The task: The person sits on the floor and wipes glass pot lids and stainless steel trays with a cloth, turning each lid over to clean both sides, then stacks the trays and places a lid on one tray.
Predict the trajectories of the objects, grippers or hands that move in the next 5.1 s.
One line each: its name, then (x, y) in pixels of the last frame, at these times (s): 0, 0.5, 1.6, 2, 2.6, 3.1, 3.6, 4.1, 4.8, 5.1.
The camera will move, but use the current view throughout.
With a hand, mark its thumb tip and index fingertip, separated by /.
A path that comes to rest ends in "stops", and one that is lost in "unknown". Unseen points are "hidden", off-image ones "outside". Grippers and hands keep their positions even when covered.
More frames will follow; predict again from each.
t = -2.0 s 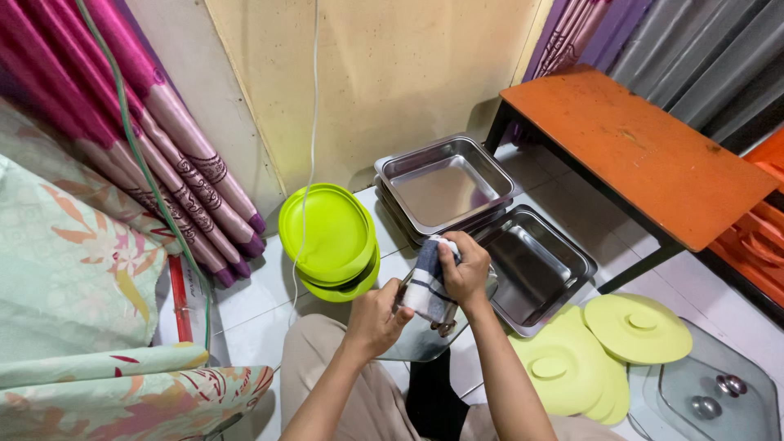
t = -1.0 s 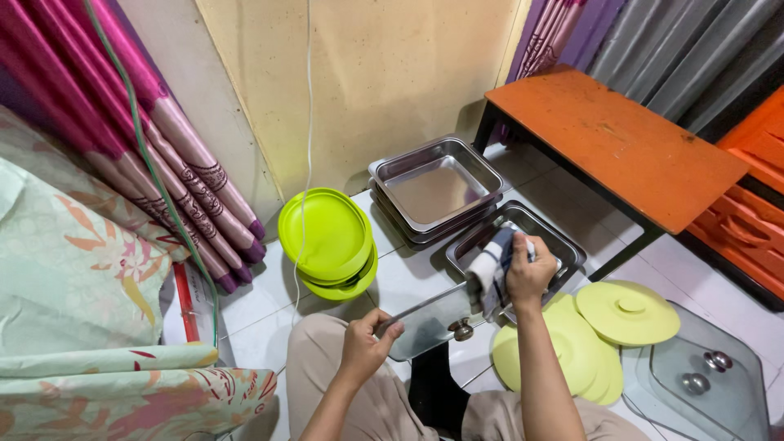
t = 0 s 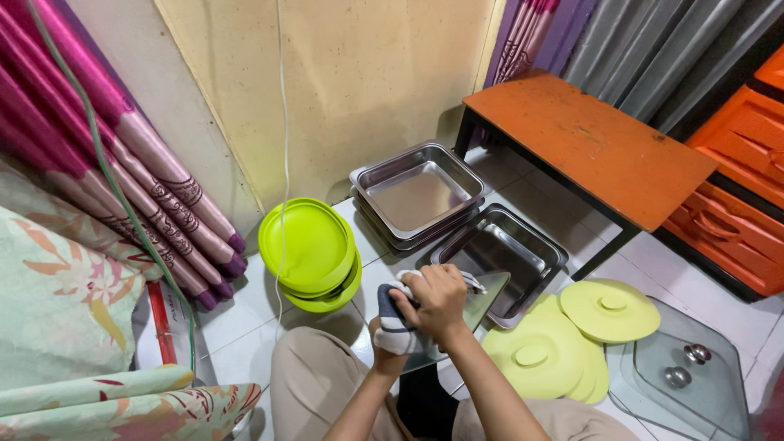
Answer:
rectangular glass lid with metal knob: (448, 318) (426, 331) (418, 318) (416, 315) (424, 302) (417, 310) (421, 307) (414, 313) (418, 298) (414, 313)
navy and white checked cloth: (402, 314) (473, 292) (457, 276) (437, 278) (413, 301) (449, 261) (403, 291) (445, 308) (465, 280) (452, 287)
left hand: (417, 318)/(408, 309) (389, 312)/(391, 322) (384, 299)/(397, 299) (380, 286)/(395, 293) (377, 278)/(393, 281) (378, 283)/(396, 288) (374, 282)/(388, 292) (354, 291)/(379, 295) (369, 300)/(382, 297) (375, 295)/(389, 300)
right hand: (388, 291)/(405, 280) (496, 252)/(490, 255) (482, 240)/(476, 244) (426, 278)/(452, 254) (380, 326)/(381, 305) (447, 260)/(440, 241) (404, 286)/(395, 267) (459, 264)/(450, 260) (473, 260)/(468, 252) (460, 271)/(457, 264)

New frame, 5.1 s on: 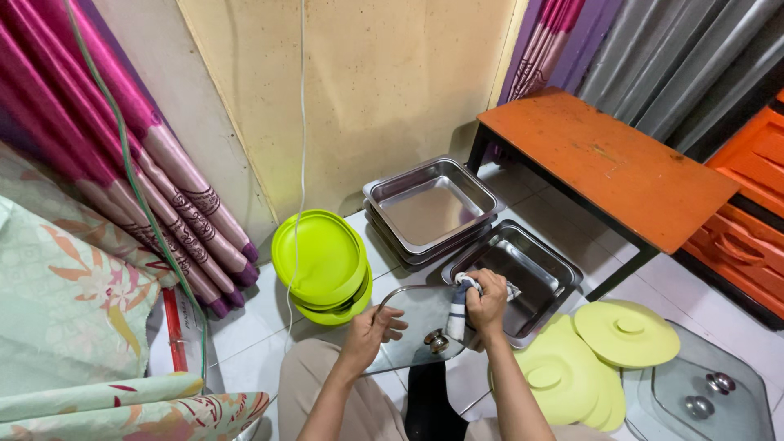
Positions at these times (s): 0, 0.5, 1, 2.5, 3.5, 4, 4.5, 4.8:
rectangular glass lid with metal knob: (424, 328) (424, 326) (411, 327) (460, 311) (464, 300) (476, 321) (446, 316) (412, 288)
navy and white checked cloth: (463, 303) (395, 295) (448, 324) (478, 342) (439, 379) (439, 310) (402, 292) (407, 356)
left hand: (385, 309)/(399, 314) (374, 316)/(380, 319) (360, 315)/(376, 322) (362, 337)/(401, 327) (349, 326)/(396, 315) (374, 328)/(414, 328) (346, 331)/(376, 316) (323, 313)/(362, 304)
right hand: (472, 287)/(468, 280) (390, 314)/(384, 283) (444, 302)/(466, 268) (459, 341)/(466, 321) (409, 417)/(395, 397) (416, 340)/(409, 318) (374, 322)/(371, 299) (386, 392)/(376, 379)

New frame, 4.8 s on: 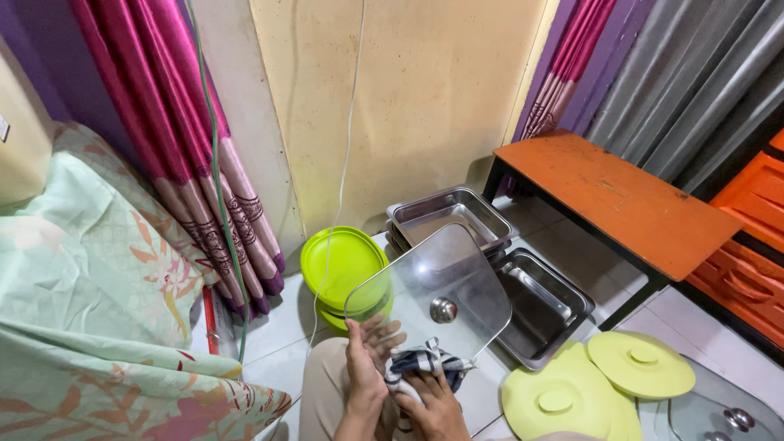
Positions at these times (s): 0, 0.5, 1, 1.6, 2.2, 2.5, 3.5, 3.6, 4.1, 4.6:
rectangular glass lid with metal knob: (431, 304) (466, 351) (435, 319) (439, 316) (467, 367) (471, 380) (454, 346) (454, 345) (452, 328) (466, 324)
navy and white checked cloth: (425, 367) (445, 310) (489, 330) (487, 345) (475, 318) (434, 347) (512, 364) (513, 360) (477, 352) (469, 369)
left hand: (346, 322)/(382, 317) (374, 348)/(411, 349) (342, 335)/(379, 327) (337, 331)/(378, 326) (385, 346)/(418, 356) (394, 352)/(418, 365) (366, 331)/(400, 320) (364, 333)/(396, 319) (364, 336)/(394, 320) (429, 371)/(443, 344)
right hand: (403, 403)/(395, 388) (427, 297)/(428, 275) (472, 331)/(480, 301) (473, 353)/(471, 329) (454, 292)/(453, 280) (408, 333)/(409, 311) (542, 322)/(526, 326) (549, 326)/(534, 325) (502, 346)/(509, 321) (486, 324)/(489, 326)

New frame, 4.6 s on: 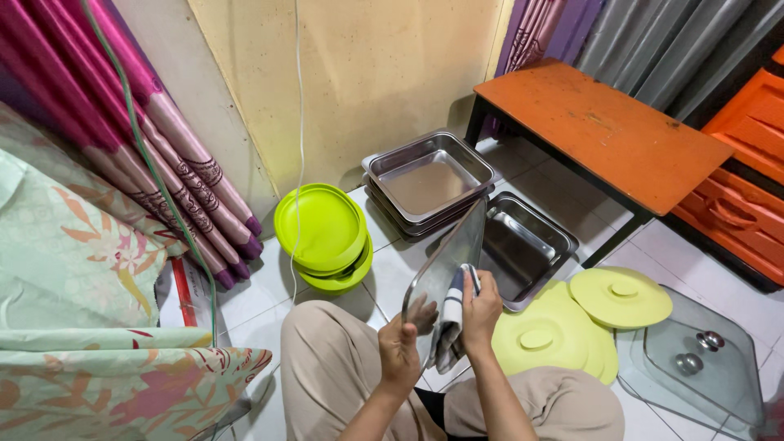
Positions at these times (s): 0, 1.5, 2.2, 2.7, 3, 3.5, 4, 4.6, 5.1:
rectangular glass lid with metal knob: (446, 276) (455, 293) (439, 296) (406, 255) (411, 263) (449, 298) (437, 291) (431, 293) (432, 334)
navy and white checked cloth: (452, 318) (428, 276) (489, 274) (422, 312) (444, 306) (508, 346) (538, 321) (424, 336) (480, 289)
left hand: (407, 326)/(423, 297) (383, 320)/(411, 322) (360, 308)/(388, 288) (340, 292)/(357, 270) (414, 286)/(396, 261) (377, 273)/(347, 256) (357, 294)/(379, 284) (344, 317)/(372, 297) (359, 313)/(386, 305)
right hand: (468, 274)/(471, 275) (401, 301)/(395, 275) (486, 249)/(495, 222) (394, 365)/(401, 322) (444, 345)/(441, 316) (535, 325)/(539, 318) (578, 318)/(589, 316) (382, 387)/(376, 344) (442, 270)/(460, 239)

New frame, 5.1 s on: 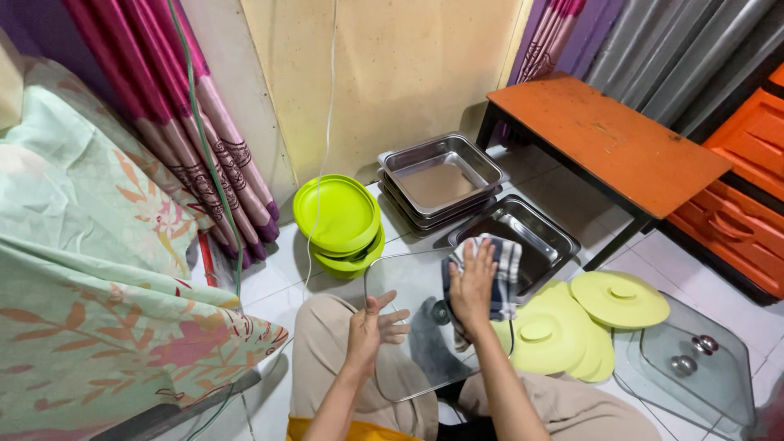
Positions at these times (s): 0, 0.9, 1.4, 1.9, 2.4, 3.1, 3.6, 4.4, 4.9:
rectangular glass lid with metal knob: (437, 318) (418, 314) (430, 318) (429, 318) (430, 316) (430, 320) (434, 321) (438, 304) (441, 315)
navy and white checked cloth: (485, 279) (392, 274) (401, 274) (457, 273) (445, 272) (467, 286) (480, 304) (415, 260) (474, 255)
left hand: (370, 293)/(395, 291) (388, 294)/(386, 282) (396, 313)/(396, 298) (398, 312)/(397, 289) (400, 310)/(401, 284) (400, 310)/(400, 288) (405, 312)/(405, 293) (409, 322)/(416, 314) (411, 316)/(411, 294)
right hand: (450, 260)/(468, 232) (373, 258)/(373, 231) (369, 273)/(373, 253) (432, 249)/(437, 242) (414, 253)/(421, 243) (443, 258)/(451, 249) (496, 262)/(499, 272) (368, 284)/(381, 260) (469, 224)/(472, 220)

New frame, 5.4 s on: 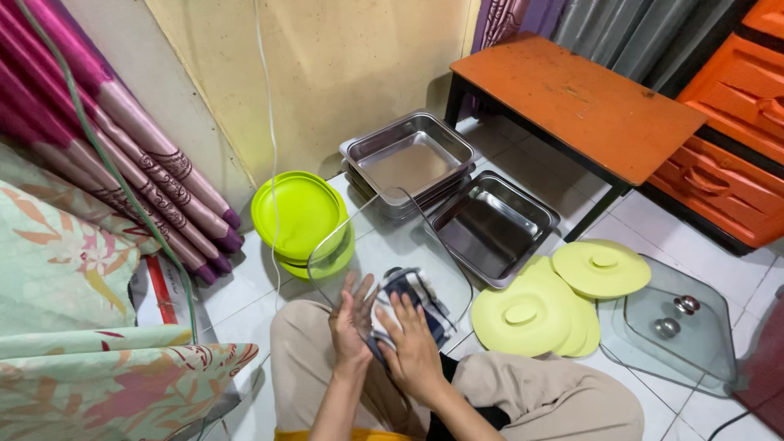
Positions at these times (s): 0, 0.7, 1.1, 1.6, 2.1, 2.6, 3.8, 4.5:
rectangular glass lid with metal knob: (390, 276) (428, 322) (412, 295) (425, 315) (416, 300) (405, 291) (413, 290) (417, 304)
navy and white checked cloth: (413, 309) (448, 251) (405, 322) (389, 305) (395, 343) (386, 338) (388, 258) (454, 256)
left hand: (343, 291)/(353, 272) (369, 310)/(394, 295) (348, 299)/(381, 286) (386, 317)/(388, 298) (380, 300)/(392, 294) (370, 302)/(379, 290) (387, 308)/(385, 303) (400, 301)/(397, 289)
right hand: (381, 344)/(380, 310) (417, 254)/(425, 223) (392, 363)/(373, 334) (377, 329)/(367, 303) (406, 331)/(395, 307) (392, 321)/(383, 298) (377, 308)/(354, 284) (444, 260)/(436, 240)

